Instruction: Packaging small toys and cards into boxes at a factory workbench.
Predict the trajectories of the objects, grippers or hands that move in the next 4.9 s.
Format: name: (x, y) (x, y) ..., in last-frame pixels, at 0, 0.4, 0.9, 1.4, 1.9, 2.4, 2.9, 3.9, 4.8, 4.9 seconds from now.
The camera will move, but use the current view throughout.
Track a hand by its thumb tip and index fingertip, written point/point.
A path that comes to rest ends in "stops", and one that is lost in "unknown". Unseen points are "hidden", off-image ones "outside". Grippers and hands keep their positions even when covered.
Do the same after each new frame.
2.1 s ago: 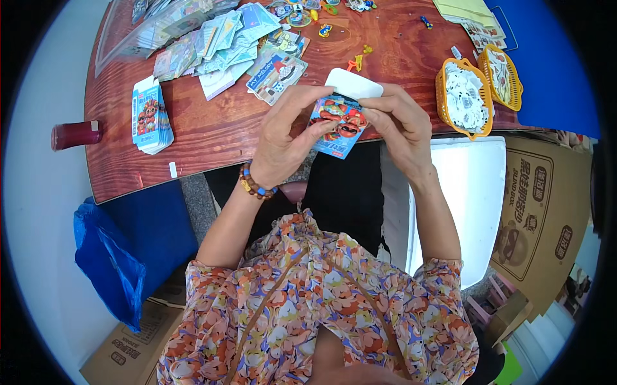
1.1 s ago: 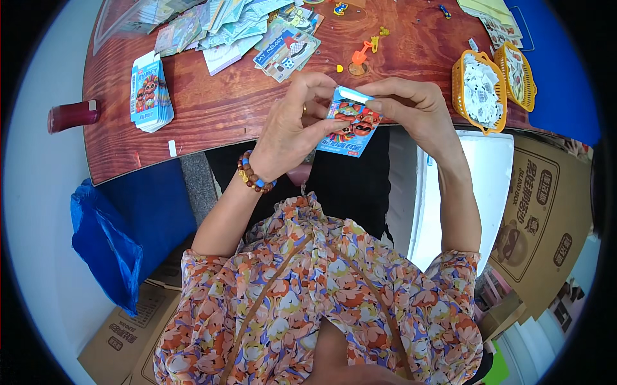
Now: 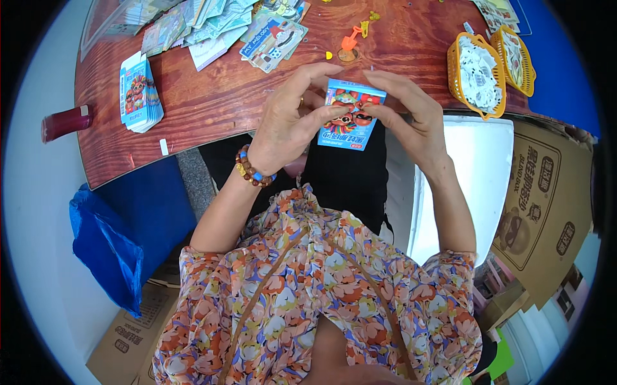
blue cartoon-printed box: (350, 116) (366, 117) (462, 152) (416, 131) (436, 138) hidden hidden hidden hidden hidden
blue cartoon-printed box: (134, 90) (134, 90) (134, 90) (134, 90) (134, 86) (208, 71) (302, 82) (324, 103) (335, 113) (336, 113)
left hand: (341, 112)/(337, 69) (353, 107)/(357, 83) (383, 156)/(396, 117) (294, 122)/(296, 91) (147, 84)/(108, 86) (232, 105)/(191, 48) (309, 119)/(284, 54) (324, 108)/(315, 56) (334, 119)/(324, 72) (335, 120)/(324, 71)
right hand: (371, 114)/(362, 89) (389, 108)/(384, 84) (472, 166)/(475, 149) (424, 132)/(424, 124) (442, 146)/(444, 140) (397, 119)/(391, 99) (348, 70)/(337, 44) (362, 77)/(353, 70) (366, 82)/(351, 68) (367, 84)/(352, 71)

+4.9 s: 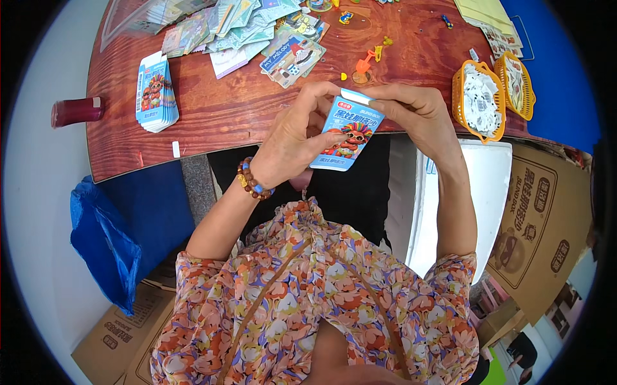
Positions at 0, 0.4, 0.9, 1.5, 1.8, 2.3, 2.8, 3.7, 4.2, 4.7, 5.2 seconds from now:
blue cartoon-printed box: (348, 132) (344, 132) (345, 141) (357, 128) (260, 112) (210, 99) (236, 81) (258, 72) (284, 80) (300, 86) (303, 79)
My Melody card: (292, 59) (292, 59) (292, 59) (292, 59) (292, 59) (295, 53) (328, 25) hidden hidden hidden hidden
left hand: (344, 138)/(337, 91) (343, 139)/(335, 83) (343, 137)/(347, 97) (333, 120)/(326, 76) (317, 126)/(257, 67) (264, 114)/(220, 81) (274, 105)/(235, 63) (292, 98)/(245, 53) (302, 108)/(268, 54) (310, 108)/(292, 56) (315, 110)/(286, 57)
right hand: (376, 106)/(363, 93) (377, 123)/(363, 102) (373, 124)/(366, 102) (392, 106)/(384, 96) (310, 99)/(301, 97) (304, 52)/(330, 33) (360, 16)/(356, 13) (398, 49)/(396, 41) (374, 58)/(373, 51) (327, 80)/(329, 69) (381, 54)/(392, 55)

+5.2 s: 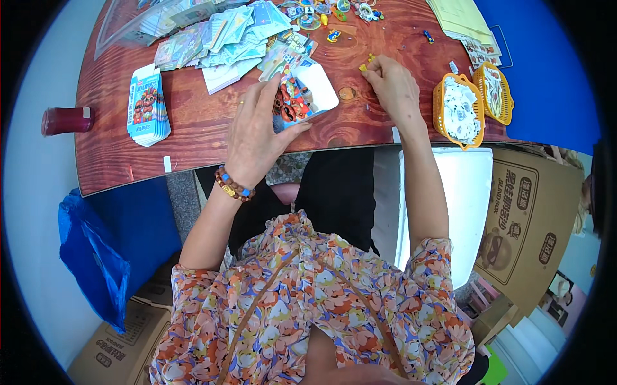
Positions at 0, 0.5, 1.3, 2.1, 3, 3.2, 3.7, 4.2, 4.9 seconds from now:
blue cartoon-printed box: (299, 98) (290, 95) (316, 92) (345, 112) (363, 116) (372, 113) (393, 109) (371, 90) (317, 91)
small blue and yellow toy figure: (334, 36) (334, 36) (325, 66) hidden hidden hidden hidden hidden hidden
small yellow toy: (363, 69) (339, 56) stops
white sticker: hidden hidden hidden (462, 102) (472, 96) (468, 98) (410, 108) hidden hidden
left hand: (304, 126)/(277, 75) (296, 124)/(266, 76) (322, 116)/(300, 63) (340, 136)/(333, 81) (356, 145)/(349, 88) (366, 139)/(360, 84) (387, 130)/(382, 83) (379, 122)/(360, 68) (328, 123)/(299, 70)
right hand: (365, 71)/(375, 71) (344, 44)/(353, 40) (336, 75)/(332, 62) (455, 96)/(458, 99) (473, 88)/(472, 96) (470, 91)/(470, 100) (413, 95)/(425, 98) (455, 96)/(458, 100) (491, 92)/(494, 94)

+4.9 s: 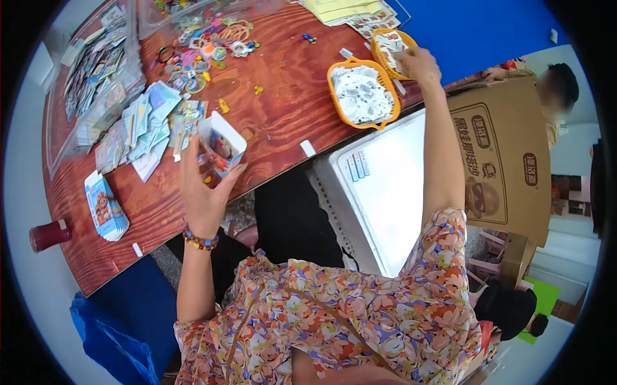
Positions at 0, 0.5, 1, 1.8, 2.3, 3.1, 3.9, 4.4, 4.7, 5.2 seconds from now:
blue cartoon-printed box: (220, 144) (224, 143) (215, 148) (224, 145) (219, 144) (234, 184) (239, 189) (241, 191) (245, 188) (258, 179)
small picture sticker: hidden (403, 58) (400, 50) (225, 121) hidden hidden hidden hidden hidden hidden
left hand: (241, 167)/(199, 134) (244, 164)/(204, 129) (237, 165)/(201, 132) (249, 159)/(205, 127) (239, 155)/(205, 129) (235, 184)/(217, 159) (245, 189)/(216, 157) (248, 188)/(223, 154) (247, 186)/(230, 155) (254, 184)/(244, 158)
right hand: (401, 53)/(406, 54) (400, 58)/(412, 55) (399, 49)/(406, 49) (238, 130)/(237, 118) (244, 145)/(239, 126) (246, 155)/(240, 147) (255, 161)/(241, 154) (262, 169)/(245, 161) (269, 168)/(254, 151) (275, 167)/(262, 144)

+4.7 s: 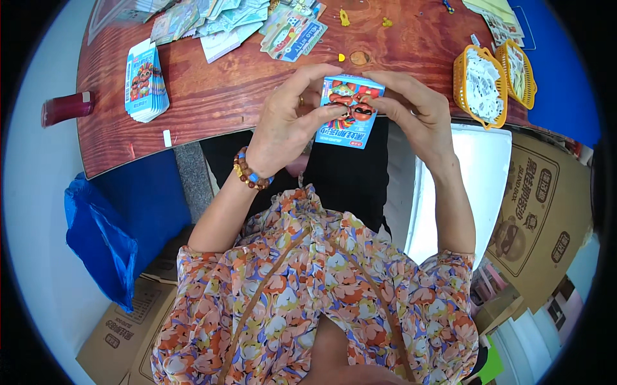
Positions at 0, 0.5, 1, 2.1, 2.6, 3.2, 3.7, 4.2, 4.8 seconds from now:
blue cartoon-printed box: (349, 113) (360, 110) (473, 171) (444, 147) (444, 147) (444, 147) (444, 147) hidden hidden
blue cartoon-printed box: (142, 78) (142, 78) (142, 78) (141, 75) (274, 96) (296, 73) (304, 103) (313, 109) (321, 117)
left hand: (343, 112)/(339, 69) (352, 113)/(354, 80) (351, 132)/(359, 95) (158, 80)/(116, 75) (273, 135)/(236, 63) (306, 104)/(271, 62) (301, 115)/(277, 60) (306, 117)/(293, 77) (315, 121)/(295, 72)
right hand: (377, 105)/(368, 78) (385, 107)/(382, 76) (467, 160)/(470, 156) (479, 150)/(484, 140) (307, 72)/(296, 44) (317, 91)/(329, 60) (337, 83)/(325, 75) (345, 74)/(330, 60) (346, 88)/(331, 77)

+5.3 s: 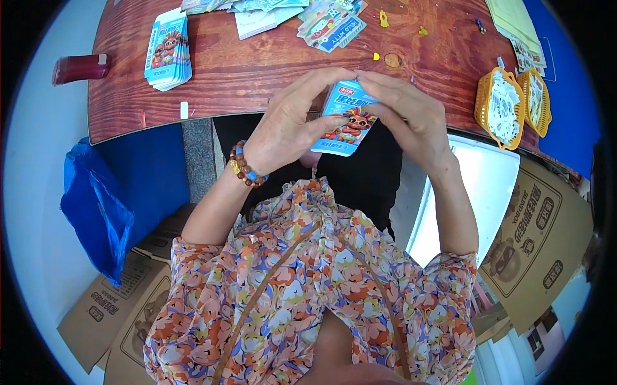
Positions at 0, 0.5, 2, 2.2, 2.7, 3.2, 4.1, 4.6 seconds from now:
blue cartoon-printed box: (347, 117) (339, 126) (293, 48) (305, 49) (312, 40) (311, 43) (305, 37) (339, 44)
Hello Kitty card: (335, 30) (335, 30) (370, 2) (345, 27) hidden hidden hidden hidden
translucent blue trinket: hidden hidden hidden hidden hidden hidden (404, 46) (428, 50)
left hand: (344, 120)/(350, 72) (333, 115)/(338, 80) (301, 79)/(269, 30) (317, 76)/(291, 20) (316, 73)/(287, 20) (315, 74)/(285, 22) (310, 65)/(279, 18) (326, 73)/(311, 19)
right hand: (373, 106)/(363, 80) (372, 106)/(366, 91) (408, 9)/(405, 2) (387, 31)/(387, 18) (400, 18)/(400, 9) outside (421, 36)/(424, 34) (434, 37)/(431, 37)

